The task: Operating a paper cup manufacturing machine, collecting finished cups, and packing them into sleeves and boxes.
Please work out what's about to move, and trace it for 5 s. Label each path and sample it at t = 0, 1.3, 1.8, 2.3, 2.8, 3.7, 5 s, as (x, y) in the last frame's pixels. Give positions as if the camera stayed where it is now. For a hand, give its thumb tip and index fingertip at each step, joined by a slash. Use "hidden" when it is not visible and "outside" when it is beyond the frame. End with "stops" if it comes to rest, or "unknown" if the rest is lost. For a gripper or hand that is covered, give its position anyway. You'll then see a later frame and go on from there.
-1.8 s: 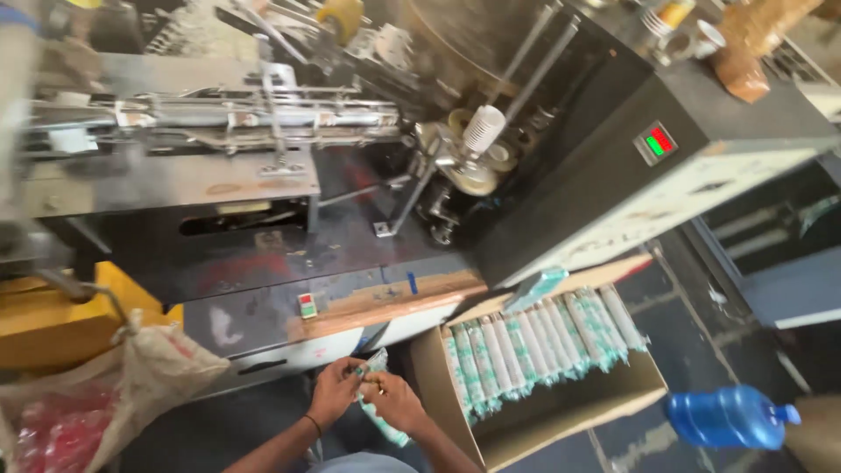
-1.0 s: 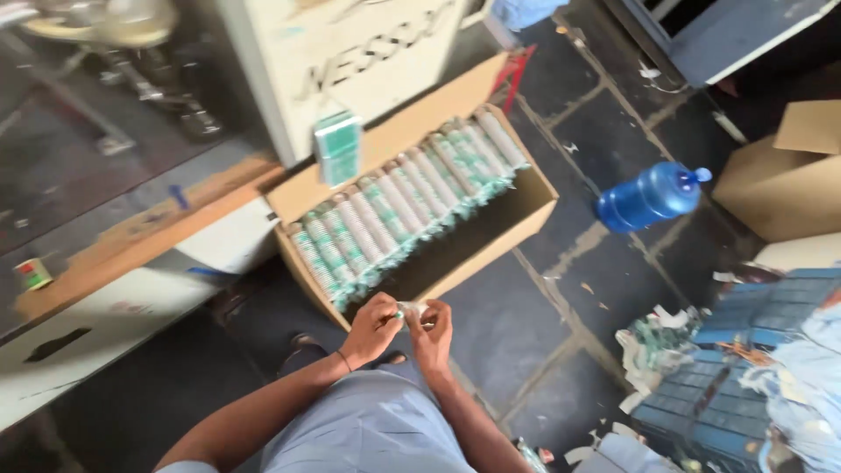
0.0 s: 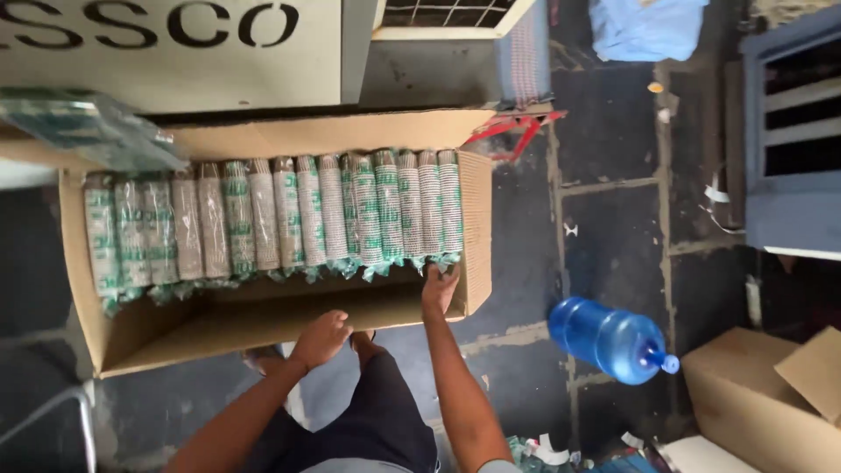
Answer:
plastic-wrapped sleeve of paper cups: (449, 208) (409, 207) stops
left hand: (348, 328)/(343, 314) (242, 387)/(239, 382) (117, 412)/(111, 403) (58, 375)/(56, 365) outside outside outside
right hand: (436, 265)/(460, 269) (388, 263)/(404, 238) (276, 302)/(286, 293) (164, 255)/(184, 243) outside outside outside

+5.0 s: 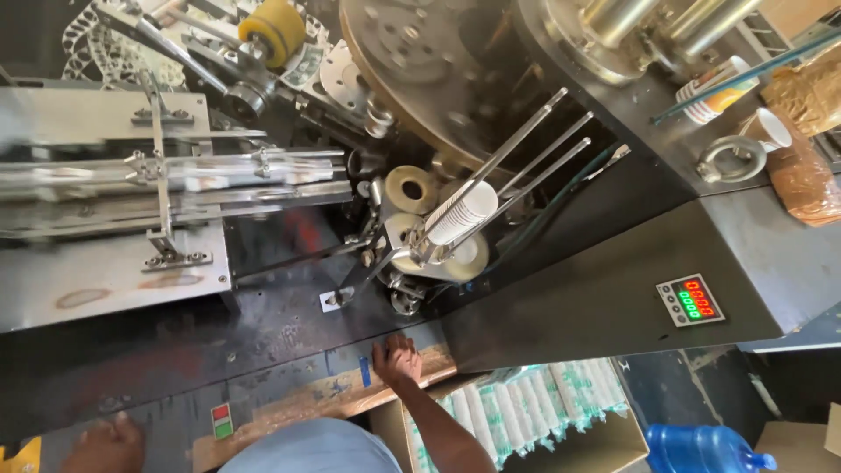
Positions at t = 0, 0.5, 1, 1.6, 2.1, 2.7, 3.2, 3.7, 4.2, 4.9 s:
left hand: (125, 415)/(109, 432) (131, 415)/(119, 431) (153, 408)/(147, 413) (105, 444)/(88, 461) (47, 450)/(44, 471) (59, 449)/(54, 466) (67, 444)/(59, 462) (76, 440)/(64, 456) (79, 443)/(66, 462) (97, 445)/(79, 454)
right hand: (377, 345)/(387, 348) (381, 336)/(392, 341) (258, 349)/(276, 339) (376, 349)/(387, 348) (367, 347)/(378, 350) (371, 349)/(381, 352) stops

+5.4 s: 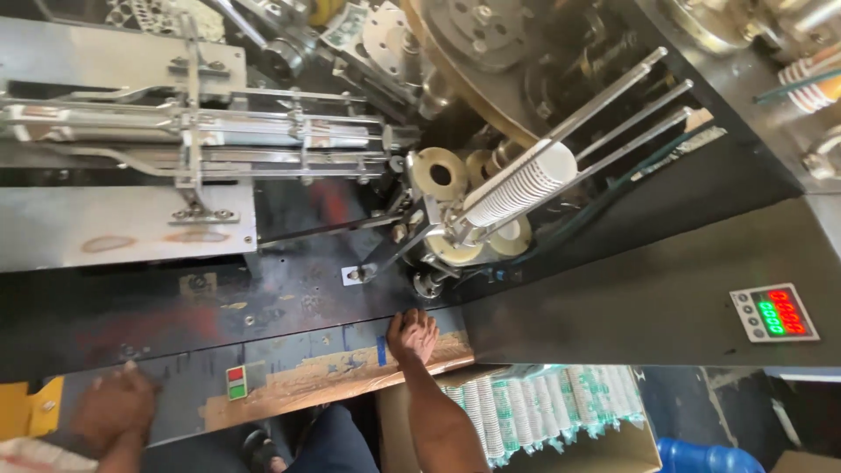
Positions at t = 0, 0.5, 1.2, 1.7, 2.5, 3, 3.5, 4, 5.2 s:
left hand: (137, 368)/(126, 386) (138, 371)/(132, 389) (142, 373)/(139, 390) (145, 379)/(143, 396) (147, 380)/(147, 396) (146, 384)/(144, 398) (142, 385)/(140, 402) (138, 383)/(134, 400) (340, 418)/(352, 423)

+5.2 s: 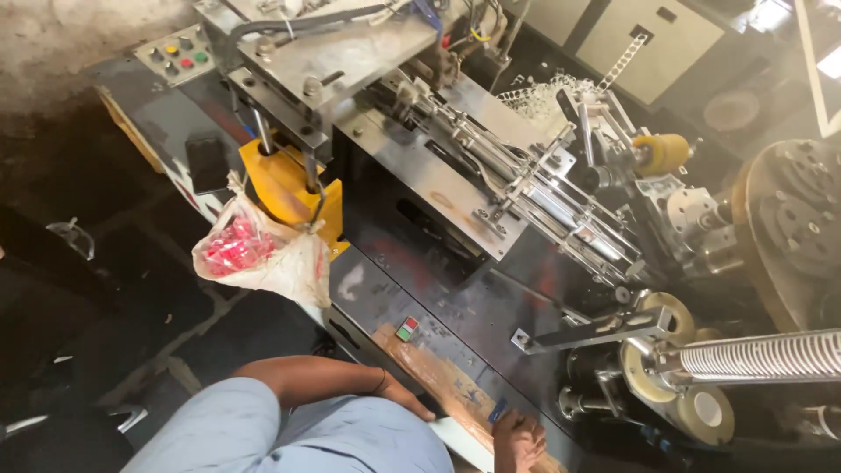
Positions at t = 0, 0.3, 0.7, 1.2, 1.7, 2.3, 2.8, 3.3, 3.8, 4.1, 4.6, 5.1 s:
long stack of paper cups: (762, 357) (762, 357) (762, 357) (778, 371) outside (573, 419) (522, 421) (438, 379) (433, 379) (437, 368) (437, 377) (437, 377)
left hand: (433, 416)/(427, 434) (421, 421)/(408, 421) (391, 406)/(384, 401) (388, 392)/(380, 391) (417, 362)/(416, 363) (479, 443)/(502, 404) (459, 410)/(482, 374) (399, 365)/(420, 340) (459, 425)/(484, 404) (446, 399)/(463, 378) (395, 339)/(405, 306) (346, 285)/(341, 290)
right hand: (515, 409)/(524, 414) (512, 417)/(516, 423) (668, 394)/(716, 412) (673, 369)/(731, 368) outside (630, 453)/(674, 410) (567, 458)/(589, 446) (456, 428)/(480, 412) (456, 435)/(471, 411) (481, 445)/(491, 434) (538, 435)/(548, 429) (639, 378)/(717, 380)

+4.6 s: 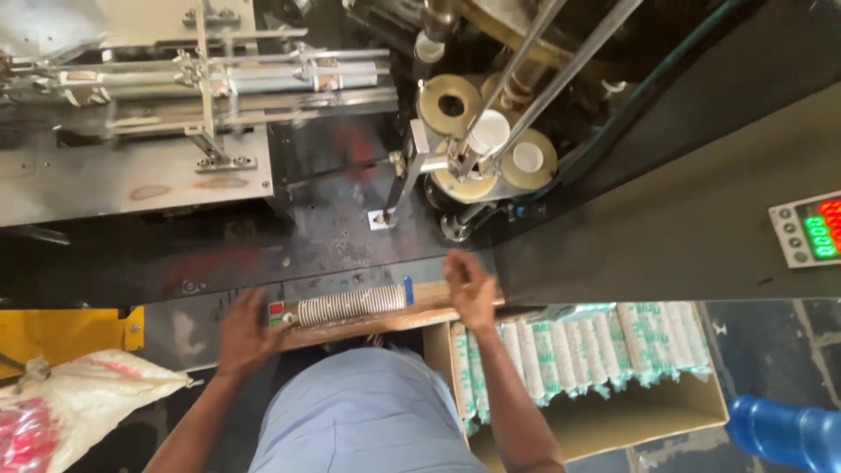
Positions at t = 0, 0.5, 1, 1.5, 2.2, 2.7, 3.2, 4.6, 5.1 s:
short stack of white paper cups: (488, 133) (485, 133) (528, 60) (424, 255) (404, 294) (414, 294) (451, 262) stops
white paper cup: hidden hidden hidden hidden hidden hidden hidden (451, 309) (442, 286)
left hand: (284, 323)/(260, 290) (206, 321)/(212, 326) (224, 314)/(228, 315) (279, 327)/(276, 305) (366, 316)/(366, 284) (404, 312)/(406, 281) (396, 312)/(393, 278) (392, 317)/(402, 283) (385, 314)/(391, 281)
right hand: (449, 267)/(452, 252) (464, 158)/(516, 92) (523, 88)/(572, 11) (433, 264)/(460, 246) (407, 286)/(399, 281) (421, 288)/(418, 278) (410, 294)/(408, 287) (448, 316)/(454, 317) (435, 297)/(438, 293)

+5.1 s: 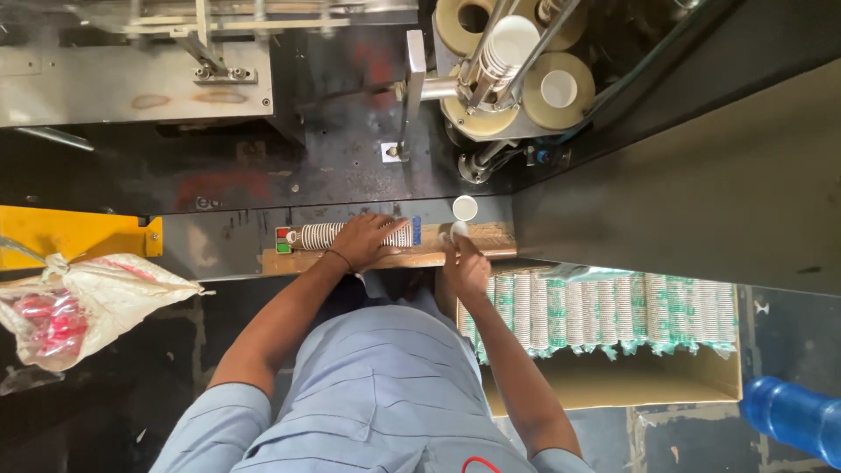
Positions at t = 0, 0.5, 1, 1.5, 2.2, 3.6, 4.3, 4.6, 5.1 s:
long stack of paper cups: (356, 235) (377, 226) (386, 228) stops
left hand: (396, 253)/(406, 220) (331, 248)/(323, 212) (337, 238)/(337, 216) (341, 237)/(339, 217) (331, 234)/(328, 216) (340, 235)/(338, 216) (333, 235)/(333, 215) stops
right hand: (449, 242)/(454, 238) (461, 228)/(470, 207) (437, 240)/(441, 208) (429, 238)/(442, 208) (426, 237)/(430, 206) (421, 248)/(440, 207) (424, 249)/(433, 210) stops

